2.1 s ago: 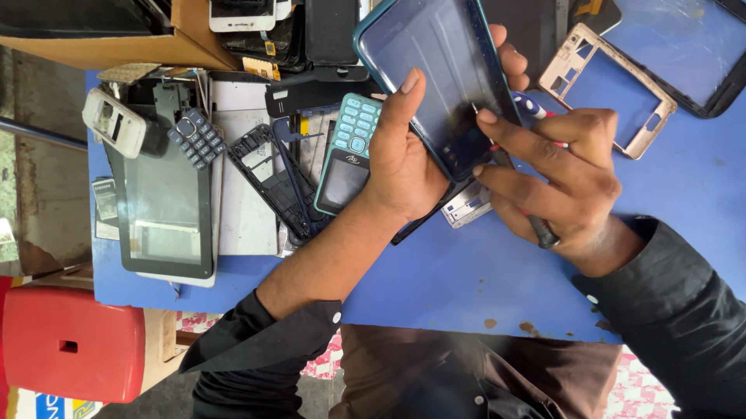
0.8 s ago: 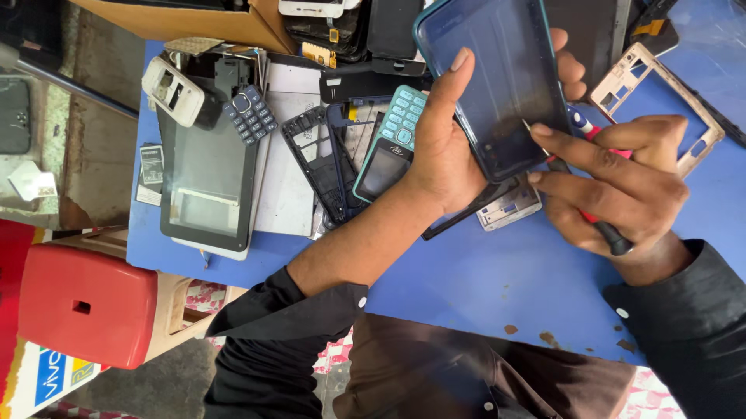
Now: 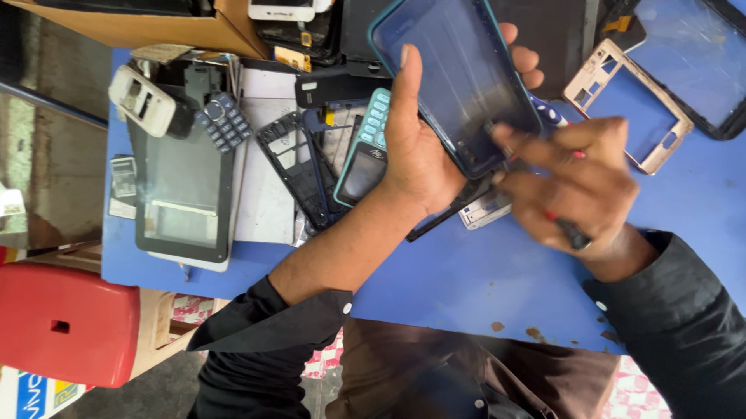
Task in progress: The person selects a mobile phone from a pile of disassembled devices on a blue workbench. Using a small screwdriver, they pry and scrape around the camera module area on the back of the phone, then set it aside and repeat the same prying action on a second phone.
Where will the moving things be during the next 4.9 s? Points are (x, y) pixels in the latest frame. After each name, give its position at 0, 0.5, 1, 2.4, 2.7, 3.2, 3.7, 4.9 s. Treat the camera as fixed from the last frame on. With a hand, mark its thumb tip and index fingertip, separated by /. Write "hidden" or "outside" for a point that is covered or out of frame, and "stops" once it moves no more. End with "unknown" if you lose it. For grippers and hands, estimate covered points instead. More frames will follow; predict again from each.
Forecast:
small red and black screwdriver: (541, 198) (533, 201) (544, 188) (549, 192) (556, 189) (553, 193) (554, 192) (547, 193)
left hand: (399, 54)/(495, 54) (384, 58)/(490, 50) (385, 59)/(492, 52) stops
right hand: (510, 195)/(505, 184) (502, 180)/(495, 180) (519, 170)/(502, 162) (512, 172)/(506, 168) (520, 171)/(512, 163) (512, 169)/(508, 170) (520, 170)/(510, 167) (514, 176)/(504, 171)

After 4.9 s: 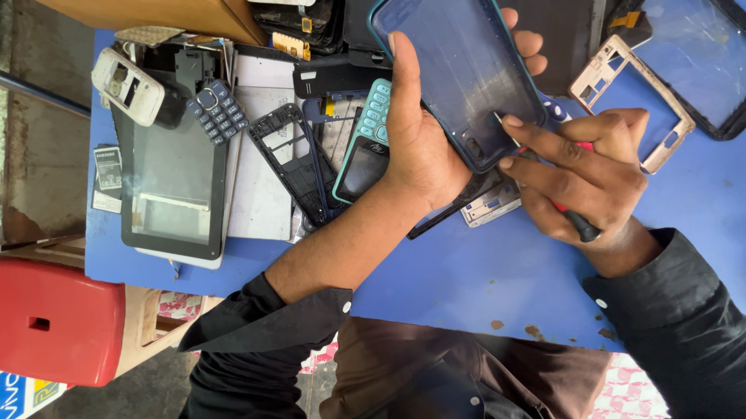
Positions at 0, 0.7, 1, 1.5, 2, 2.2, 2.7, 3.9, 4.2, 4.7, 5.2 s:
small red and black screwdriver: (550, 189) (545, 188) (545, 189) (562, 192) (561, 184) (554, 185) (545, 191) (538, 197) (548, 192) (546, 190) (534, 199)
right hand: (517, 170)/(507, 166) (509, 169)/(503, 163) (515, 174)/(507, 164) (530, 162)/(520, 164) (529, 163)/(520, 158) (524, 168)/(516, 160) (515, 176)/(506, 166) (514, 181)/(501, 172) (517, 171)/(503, 164) (516, 176)/(505, 165) (507, 187)/(494, 176)

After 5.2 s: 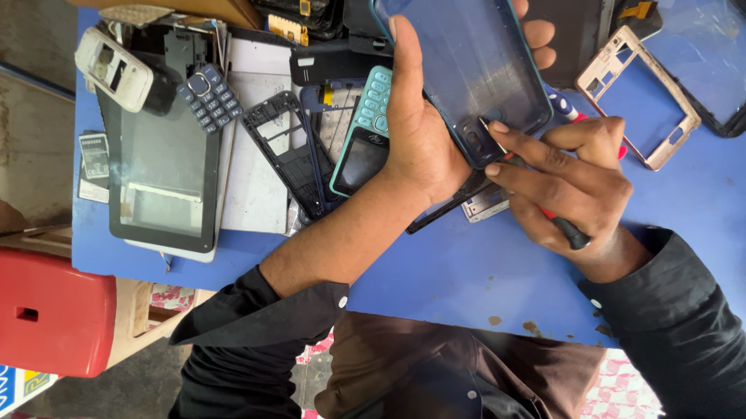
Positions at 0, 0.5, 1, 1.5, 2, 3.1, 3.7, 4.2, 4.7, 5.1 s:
small red and black screwdriver: (536, 193) (539, 192) (545, 189) (540, 193) (547, 186) (545, 192) (541, 192) (547, 191) (551, 188) (534, 198)

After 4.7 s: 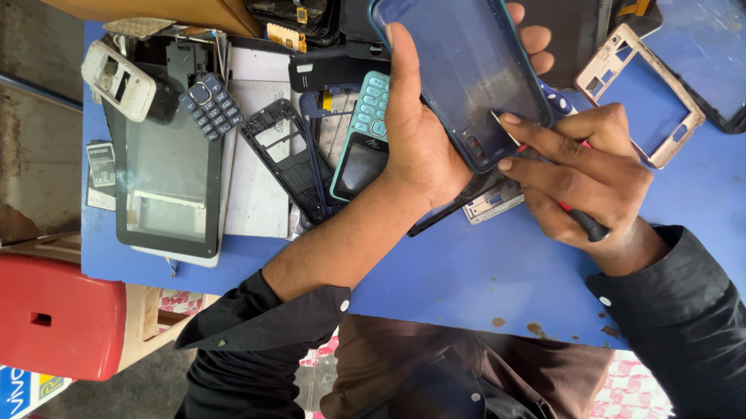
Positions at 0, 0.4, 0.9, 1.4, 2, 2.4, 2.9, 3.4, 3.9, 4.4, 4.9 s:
small red and black screwdriver: (551, 187) (534, 198) (537, 198) (541, 196) (540, 197) (542, 193) (535, 199) stops
left hand: (381, 45)/(498, 44) (382, 42)/(499, 37) (388, 45)/(505, 42) (391, 43)/(508, 43) (396, 41)/(511, 42) (395, 39)/(510, 41) (396, 34)/(514, 42) (398, 36)/(519, 41) (403, 34)/(518, 45) stops
right hand: (519, 177)/(506, 165) (509, 183)/(492, 177) (507, 186)/(494, 178) (510, 187)/(499, 176) (513, 189)/(497, 179) (514, 179)/(497, 172) (506, 184)/(491, 179) (507, 187)/(492, 179) (515, 187)/(502, 177) (515, 192)/(498, 183) (514, 191)/(495, 180)

